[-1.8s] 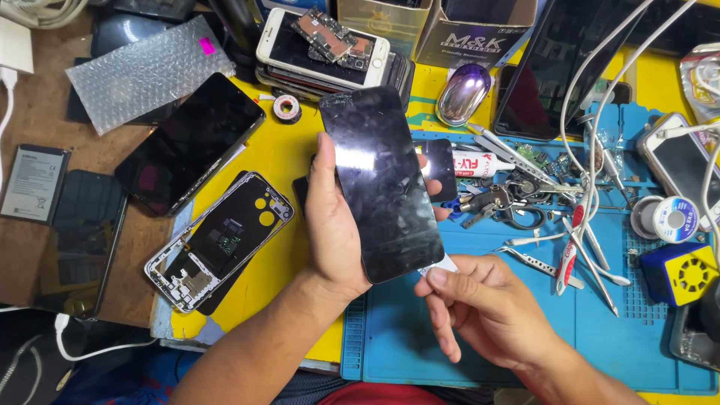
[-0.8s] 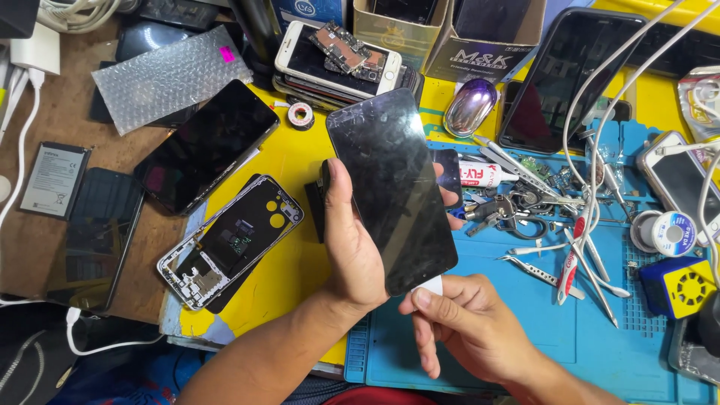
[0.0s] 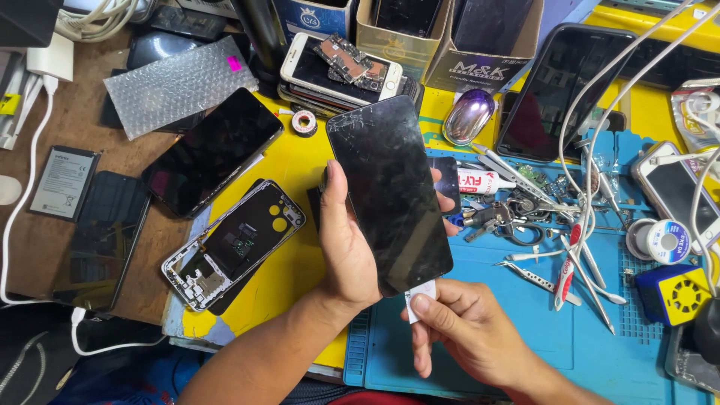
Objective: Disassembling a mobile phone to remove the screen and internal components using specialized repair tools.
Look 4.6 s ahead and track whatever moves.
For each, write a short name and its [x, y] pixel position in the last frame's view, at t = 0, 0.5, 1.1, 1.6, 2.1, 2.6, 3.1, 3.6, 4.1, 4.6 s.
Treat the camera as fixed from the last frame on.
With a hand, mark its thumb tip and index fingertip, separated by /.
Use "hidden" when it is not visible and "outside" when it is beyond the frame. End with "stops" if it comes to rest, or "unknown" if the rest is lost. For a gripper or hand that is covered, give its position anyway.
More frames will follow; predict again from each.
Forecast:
phone body (black-edged silver frame): [390, 195] [396, 196] [395, 195] [397, 194] [398, 194] [405, 198] [392, 194] [362, 193] [361, 199] [374, 205]
cracked phone screen: [390, 195] [396, 196] [395, 195] [397, 194] [398, 194] [405, 198] [392, 194] [362, 193] [361, 199] [374, 205]
small white prying card: [420, 299] [417, 303] [414, 299] [414, 299] [419, 302] [413, 309] [411, 305] [437, 264] [433, 266] [432, 272]
left hand: [333, 165]/[429, 172] [340, 168]/[441, 183] [340, 173]/[439, 181] [341, 165]/[436, 179] [342, 161]/[441, 178] [354, 163]/[446, 182] [336, 176]/[428, 171] [255, 159]/[325, 118] [261, 180]/[316, 135] [279, 194]/[329, 151]
right hand: [415, 301]/[405, 323] [416, 295]/[400, 315] [413, 294]/[396, 312] [412, 293]/[393, 309] [418, 292]/[399, 307] [409, 298]/[394, 317] [411, 294]/[390, 307] [435, 260]/[413, 270] stops

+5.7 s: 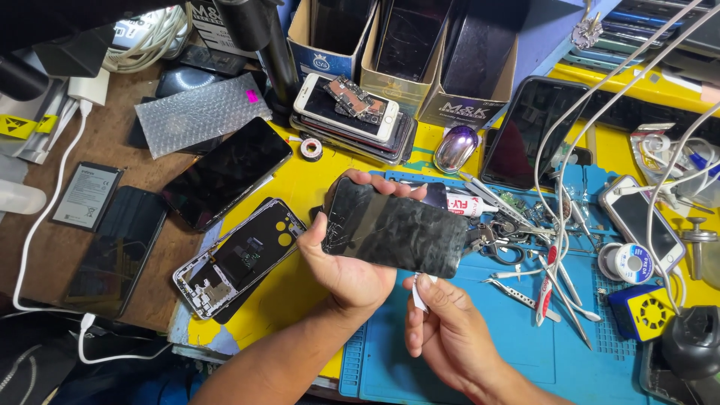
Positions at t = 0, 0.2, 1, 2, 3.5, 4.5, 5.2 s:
phone body (black-edged silver frame): [394, 227] [401, 233] [430, 243] [442, 252] [448, 251] [521, 297] [396, 352]
cracked phone screen: [394, 227] [401, 233] [430, 243] [442, 252] [448, 251] [515, 306] hidden
small white prying card: [421, 292] [417, 296] [421, 303] [419, 309] [421, 304] hidden [435, 364]
left hand: [321, 217]/[365, 185] [331, 222]/[377, 192] [361, 237]/[409, 206] [381, 245]/[423, 214] [385, 212]/[427, 224] [456, 316]/[458, 263] outside/[361, 333]
right hand: [421, 279]/[401, 288] [417, 283]/[397, 291] [423, 292]/[400, 300] [421, 296]/[401, 308] [421, 294]/[400, 298] [483, 323]/[476, 336] [431, 367]/[439, 359]

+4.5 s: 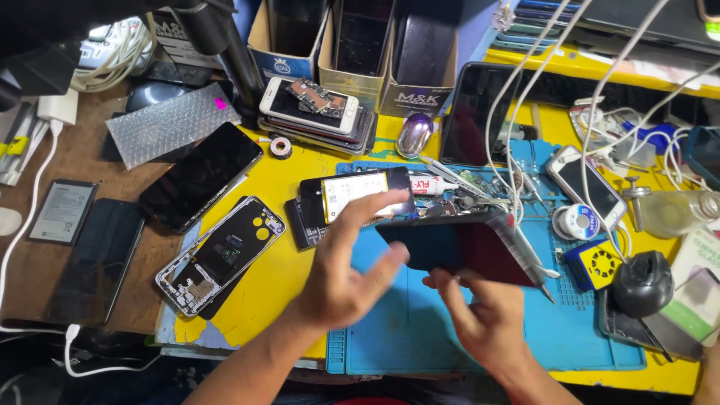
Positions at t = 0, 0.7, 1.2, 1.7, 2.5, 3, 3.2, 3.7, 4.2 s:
phone body (black-edged silver frame): [464, 239] [367, 308] [369, 302] [375, 300] [450, 236] [453, 243] [454, 242] [452, 242] [460, 241]
cracked phone screen: [459, 247] hidden hidden hidden [444, 242] [446, 246] [447, 245] [444, 249] [452, 246]
small white prying card: hidden [420, 302] [424, 291] [433, 288] hidden hidden hidden hidden hidden
left hand: [404, 254]/[399, 207] [402, 354]/[333, 294] [399, 340]/[348, 314] [378, 347]/[354, 296] [463, 265]/[465, 231] [468, 266]/[474, 235] [466, 264]/[474, 238] [453, 270]/[466, 241] [452, 254]/[473, 244]
right hand: [441, 274]/[438, 288] [401, 321]/[407, 313] [406, 326]/[408, 310] [413, 327]/[420, 317] [449, 297]/[435, 286] [446, 295]/[447, 307] [445, 297]/[447, 308] [444, 295]/[445, 306] [443, 307]/[445, 318]

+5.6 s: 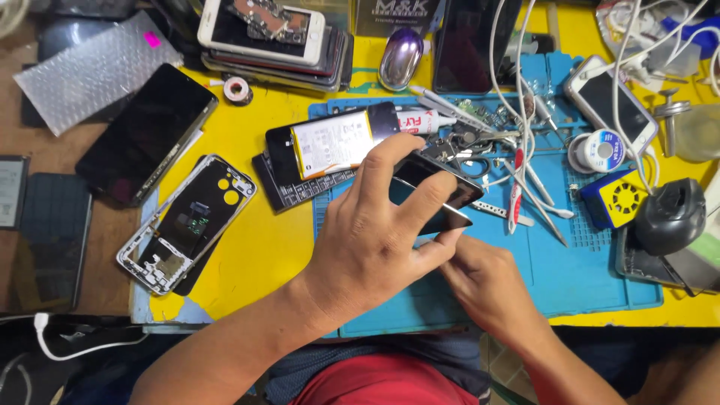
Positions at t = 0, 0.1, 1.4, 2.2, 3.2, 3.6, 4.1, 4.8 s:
phone body (black-edged silver frame): [433, 180] [433, 175] [414, 303] [396, 174] [390, 191] [390, 194] [374, 229] [357, 197]
cracked phone screen: [425, 207] [427, 205] [452, 288] [417, 166] [439, 208] [442, 211] [458, 208] [577, 119]
left hand: [450, 222]/[446, 183] [459, 219]/[443, 181] [444, 336]/[447, 251] [414, 212]/[405, 81] [397, 244]/[412, 136] [393, 244]/[413, 138] [359, 230]/[405, 142] [331, 198]/[371, 107]
right hand: [440, 253]/[440, 260] [446, 249]/[443, 258] [469, 269]/[412, 288] [405, 217]/[424, 126] [423, 256]/[425, 147] [425, 257]/[422, 149] [452, 258]/[422, 149] [644, 105]/[547, 59]

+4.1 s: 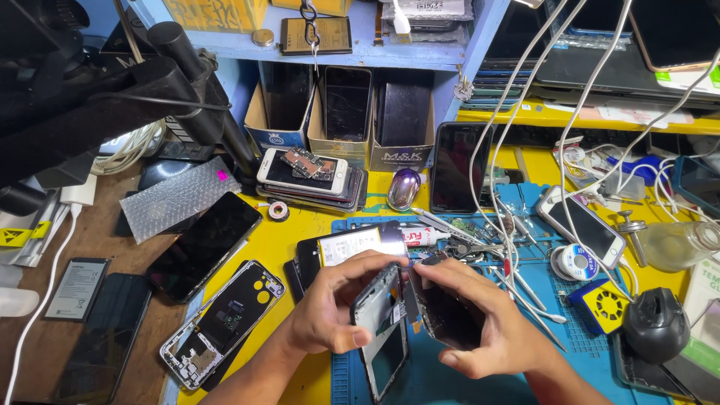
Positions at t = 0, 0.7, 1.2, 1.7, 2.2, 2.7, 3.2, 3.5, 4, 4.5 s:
phone body (black-edged silver frame): [380, 332] [367, 305] [371, 305] [357, 297] [362, 310] [377, 336] [355, 327] [293, 373] outside outside
cracked phone screen: [448, 315] [530, 247] [479, 264] [445, 286] [545, 214] [519, 184] [512, 187] stops
red and white toothbrush: [509, 291] [509, 291] [509, 291] [509, 291] [509, 291] [509, 291] [509, 291] [509, 291] [514, 303] [615, 285]
left hand: [369, 333]/[403, 263] [349, 307]/[378, 237] [346, 304]/[379, 237] [325, 284]/[367, 232] [343, 264]/[396, 245] [379, 264]/[434, 300] [347, 262]/[410, 285] [257, 298]/[328, 294] [240, 388]/[308, 396] [225, 385]/[289, 376]
right hand: [443, 358]/[417, 267] [564, 244]/[502, 204] [502, 247]/[445, 224] [460, 245]/[427, 250] [556, 196]/[569, 176] [508, 157]/[519, 143] [514, 230]/[510, 224] [465, 359]/[456, 345] [504, 305]/[515, 292] [638, 314]/[690, 322]

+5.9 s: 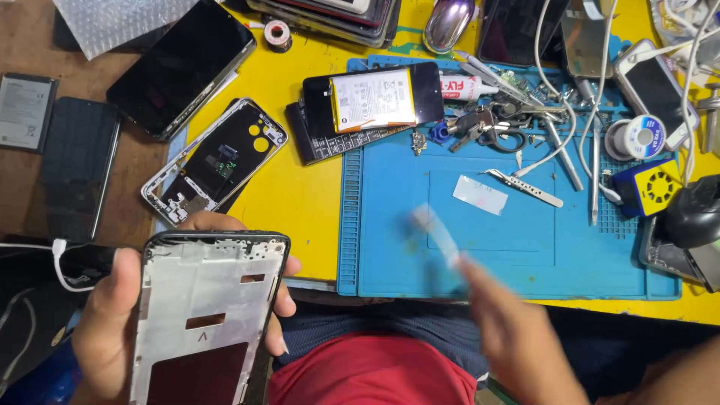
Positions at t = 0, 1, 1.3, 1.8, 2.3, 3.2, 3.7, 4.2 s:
phone body (black-edged silver frame): [206, 332] [196, 318] [224, 310] [256, 304] [348, 323] [246, 390] outside outside
red and white toothbrush: [452, 254] [400, 295] [400, 318] [392, 285] [493, 219] stops
left hand: [124, 254]/[240, 231] [137, 247]/[240, 233] [171, 237]/[260, 224] [215, 229]/[299, 236] [341, 252]/[395, 280] [229, 327]/[275, 318] [190, 376]/[250, 382] outside
right hand: [456, 307]/[436, 262] [444, 306]/[409, 280] [414, 345]/[388, 310] [405, 334]/[383, 296] [481, 245]/[481, 229] [245, 318]/[239, 308] [207, 352]/[214, 361] outside

